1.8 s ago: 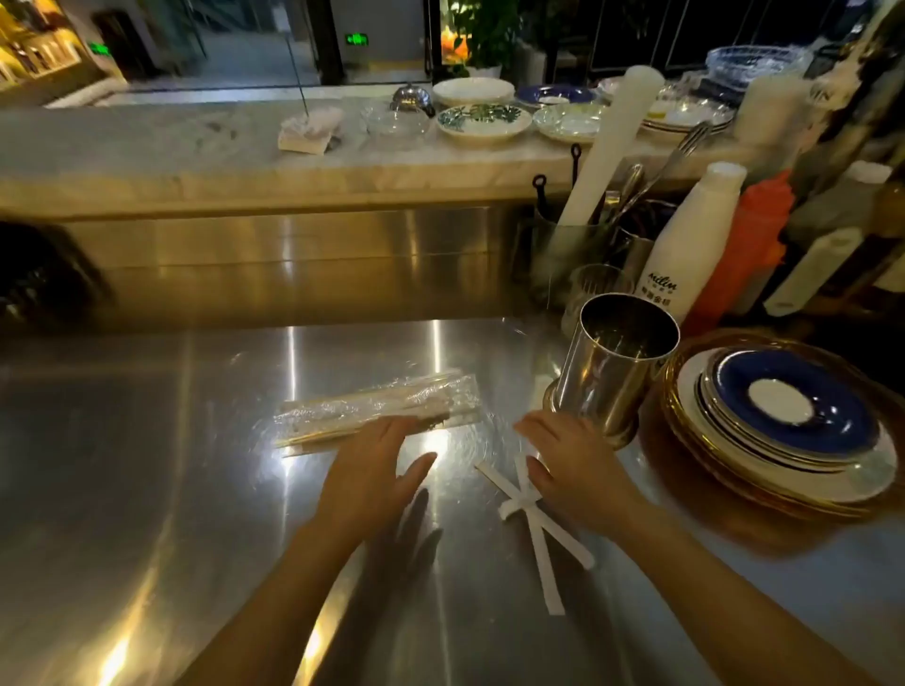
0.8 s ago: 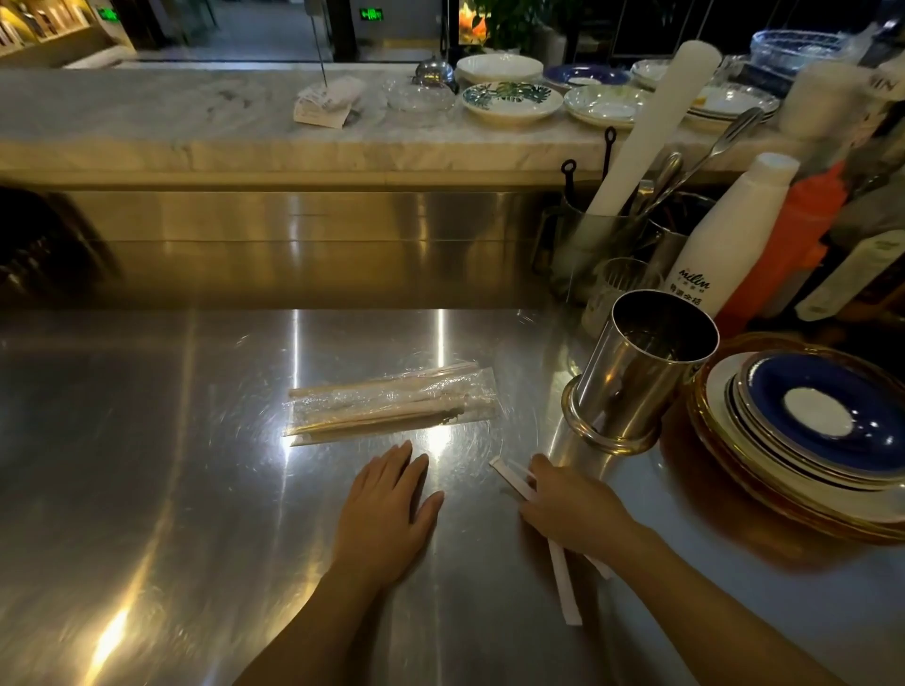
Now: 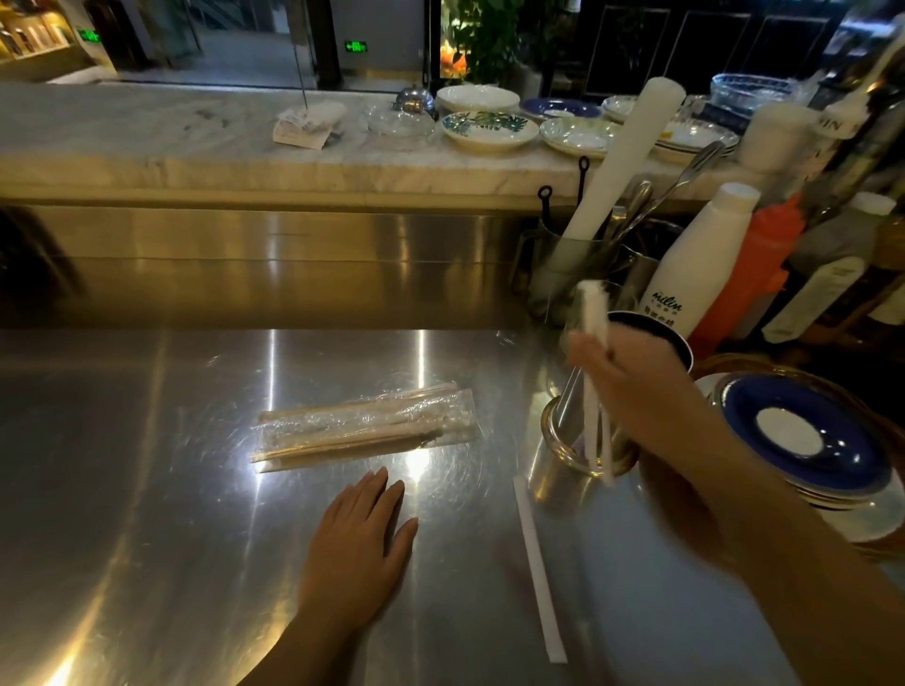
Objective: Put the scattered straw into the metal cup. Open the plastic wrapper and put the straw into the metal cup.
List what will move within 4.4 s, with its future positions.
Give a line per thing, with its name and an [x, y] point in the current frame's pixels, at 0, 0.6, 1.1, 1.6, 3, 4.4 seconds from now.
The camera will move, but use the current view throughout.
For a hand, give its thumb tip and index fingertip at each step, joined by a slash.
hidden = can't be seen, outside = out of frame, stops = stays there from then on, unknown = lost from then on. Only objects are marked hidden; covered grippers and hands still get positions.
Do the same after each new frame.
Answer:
pair of paper-wrapped straws: [595, 379] [640, 335] [612, 349] [612, 349] hidden hidden
bundle of paper-wrapped straws: [361, 433] [361, 433] [361, 433] [361, 433] [361, 433] [366, 453]
left hand: [412, 513]/[400, 477] [412, 514]/[401, 475] [414, 514]/[401, 476] [413, 516]/[400, 475] [415, 516]/[404, 479] [357, 474]/[365, 447]
right hand: [570, 332]/[576, 370] [618, 327]/[626, 335] [632, 299]/[634, 295] [515, 528]/[527, 518] [602, 313]/[602, 316] [400, 443]/[420, 444]

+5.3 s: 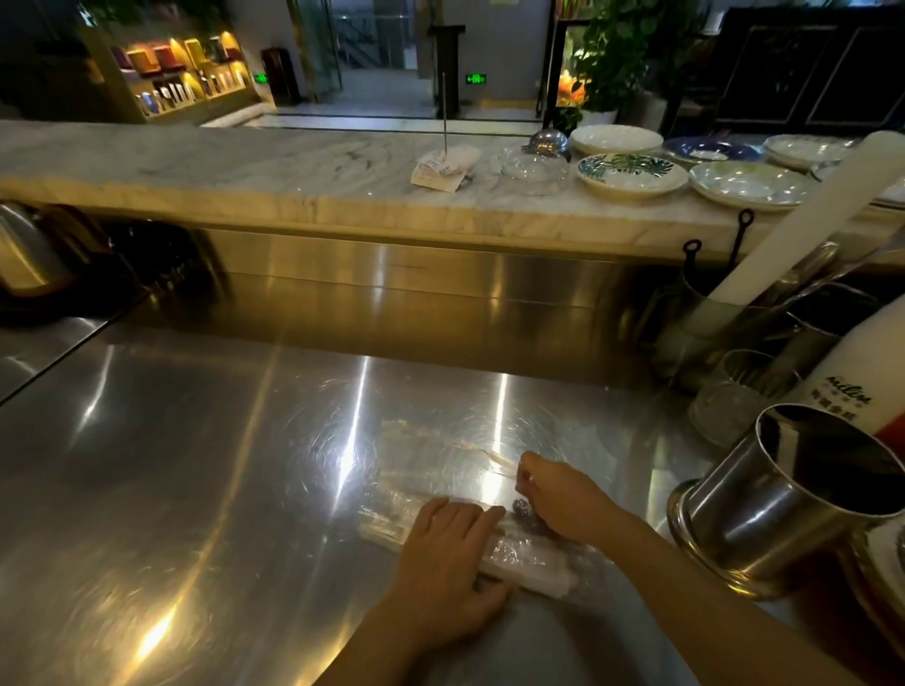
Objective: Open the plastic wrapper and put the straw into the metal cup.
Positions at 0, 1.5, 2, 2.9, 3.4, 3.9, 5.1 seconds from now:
clear plastic wrapper: [478, 512] [497, 471] [502, 482] [497, 480] [484, 447] [476, 476] [509, 476]
bundle of paper-wrapped straws: [478, 545] [497, 603] [488, 627] [485, 630] [477, 621] [479, 633] [574, 537]
left hand: [512, 577]/[500, 522] [507, 620]/[501, 587] outside/[508, 615] [512, 355]/[509, 359] [506, 314]/[510, 217] [633, 401]/[635, 373] [525, 364]/[529, 378]
right hand: [524, 485]/[519, 484] [557, 399]/[557, 419] [558, 395]/[574, 418] [541, 411]/[550, 334] [575, 416]/[567, 423] [559, 423]/[565, 435] [619, 439]/[611, 436]

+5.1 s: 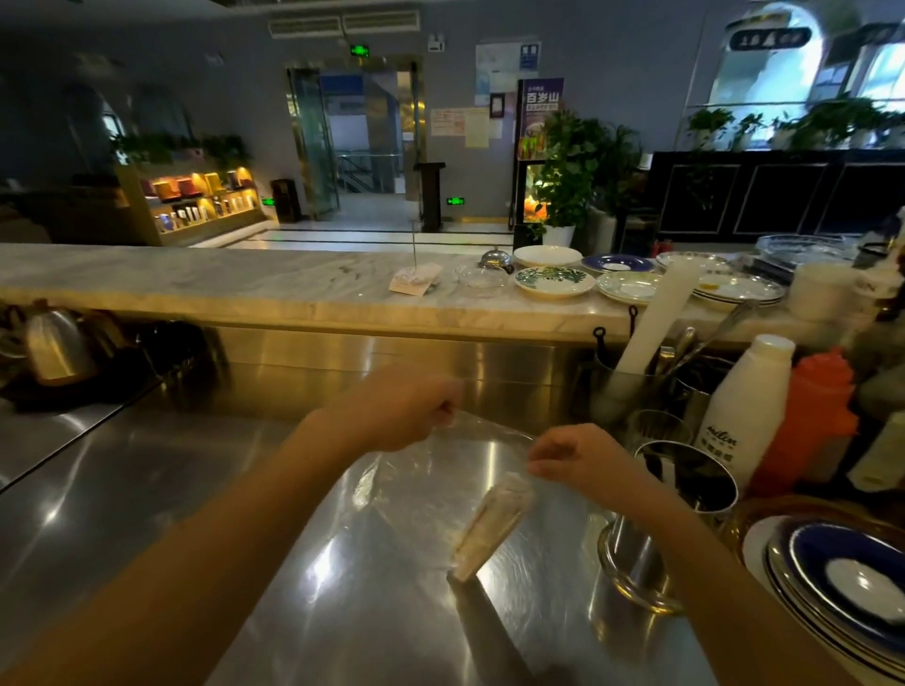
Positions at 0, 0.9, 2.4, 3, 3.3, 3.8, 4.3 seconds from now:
clear plastic wrapper: [445, 488] [452, 527] [470, 504] [476, 512] [479, 511] [468, 500] [464, 479]
bundle of paper-wrapped straws: [489, 528] [534, 533] [519, 568] [534, 578] [522, 576] [520, 567] [513, 548]
left hand: [453, 406]/[454, 414] [365, 428]/[376, 437] [396, 426]/[411, 400] [550, 465]/[560, 407] [541, 446]/[543, 449] [536, 428]/[529, 425] [525, 404]/[513, 418]
right hand: [526, 462]/[520, 460] [585, 450]/[578, 459] [629, 450]/[623, 462] [626, 456]/[619, 461] [619, 486]/[617, 491] [592, 517]/[585, 514] [594, 545]/[591, 536]

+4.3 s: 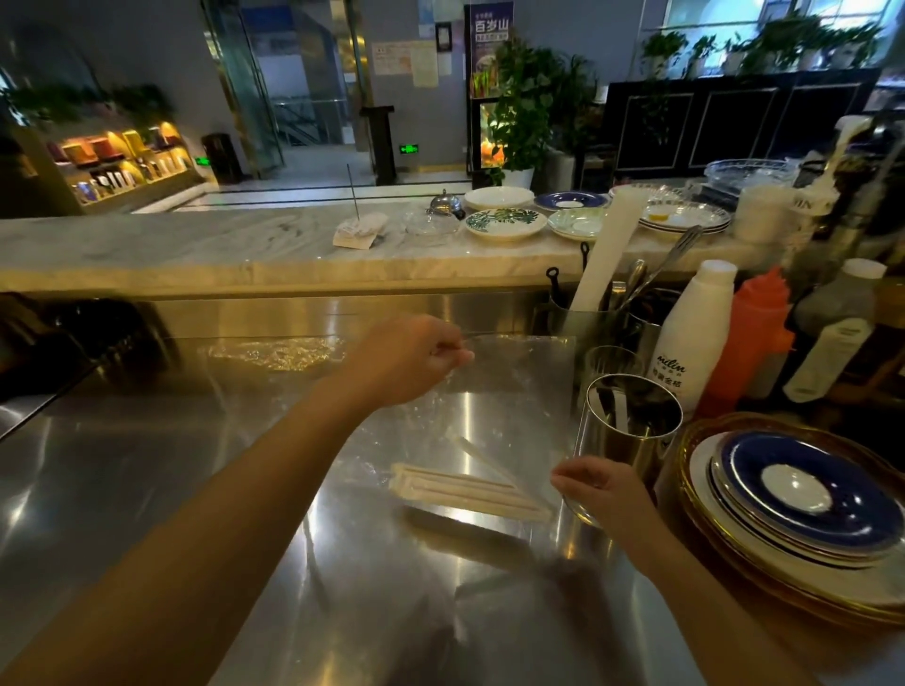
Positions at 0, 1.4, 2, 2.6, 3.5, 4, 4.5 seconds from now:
clear plastic wrapper: [417, 431] [854, 322] outside [838, 314] [738, 265] [693, 263] [679, 259]
bundle of paper-wrapped straws: [470, 492] [850, 473] outside outside outside [866, 370] [783, 365]
left hand: [471, 350]/[460, 365] outside outside [888, 166]/[878, 174] [726, 144]/[726, 147] [656, 169]/[661, 170] [610, 182]/[616, 180]
right hand: [550, 479]/[546, 472] outside outside outside outside outside outside

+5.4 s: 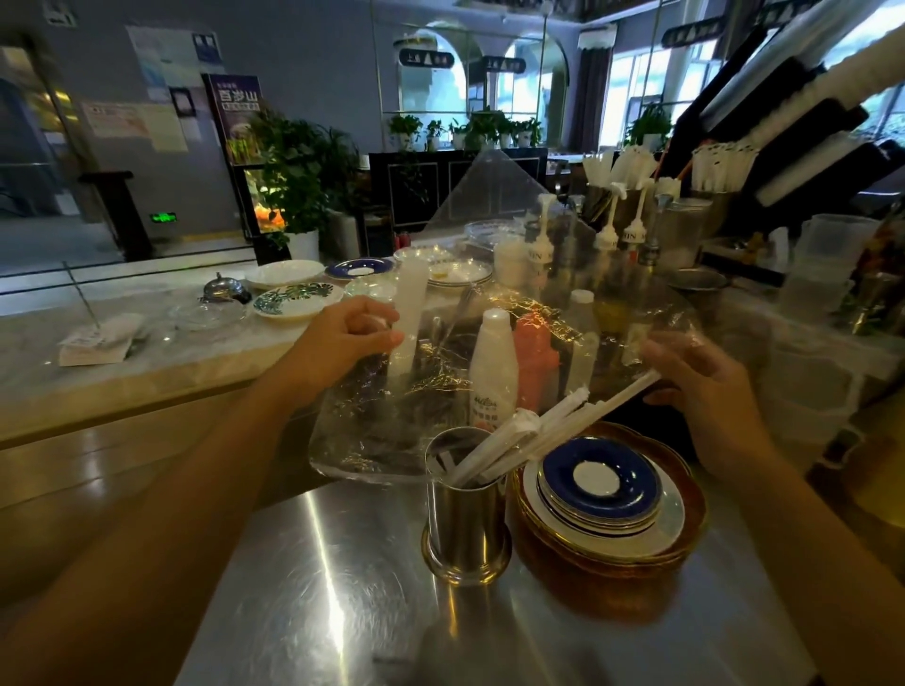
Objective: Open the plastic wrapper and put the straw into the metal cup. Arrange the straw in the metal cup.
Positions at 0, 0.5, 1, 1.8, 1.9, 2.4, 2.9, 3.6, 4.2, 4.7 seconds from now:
clear plastic wrapper: [484, 328] [489, 308] [441, 301] [422, 309] [422, 312] [393, 298] [312, 423] outside outside outside
bundle of paper-wrapped straws: [533, 437] [514, 425] [484, 444] [462, 466] stops
left hand: [401, 335]/[402, 321] [373, 306]/[381, 304] [336, 315]/[344, 316] [326, 346]/[333, 348] [322, 350]/[330, 354] [291, 311]/[300, 318] [225, 386]/[237, 406] outside [178, 668]/[164, 657] [425, 460]/[419, 439]
right hand: [646, 346]/[640, 338] [642, 304]/[639, 310] [598, 244]/[595, 253] [547, 350]/[541, 351] [546, 342]/[541, 346] [554, 263]/[548, 272] [498, 341]/[497, 355] [382, 594]/[384, 609] [388, 560]/[386, 568] [483, 447]/[477, 439]

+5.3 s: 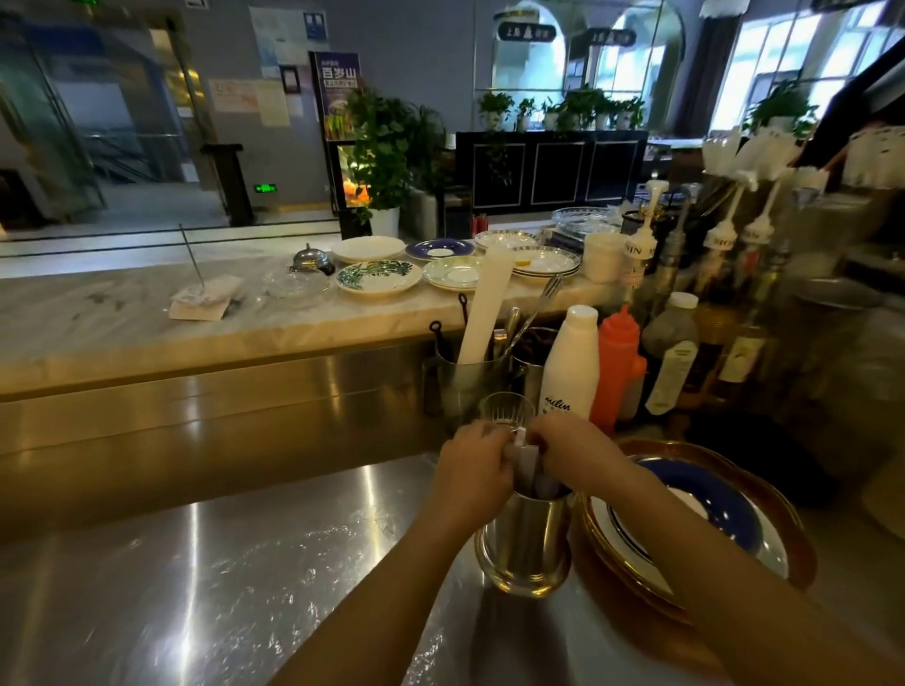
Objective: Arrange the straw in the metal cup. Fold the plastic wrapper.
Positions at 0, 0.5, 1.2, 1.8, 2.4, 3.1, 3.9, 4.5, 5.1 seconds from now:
clear plastic wrapper: [269, 615] [269, 615] [269, 615] outside outside outside outside outside outside
left hand: [509, 449]/[513, 426] [528, 465]/[530, 449] [317, 540]/[317, 524] outside outside outside outside [122, 620]/[131, 595] [253, 674]/[254, 645]
right hand: [541, 469]/[526, 438] [534, 451]/[519, 443] [402, 530]/[398, 532] [412, 627]/[424, 592] [408, 627]/[407, 630] [440, 604]/[422, 610] [430, 590]/[423, 577] [351, 610]/[341, 601] [367, 593]/[358, 574]

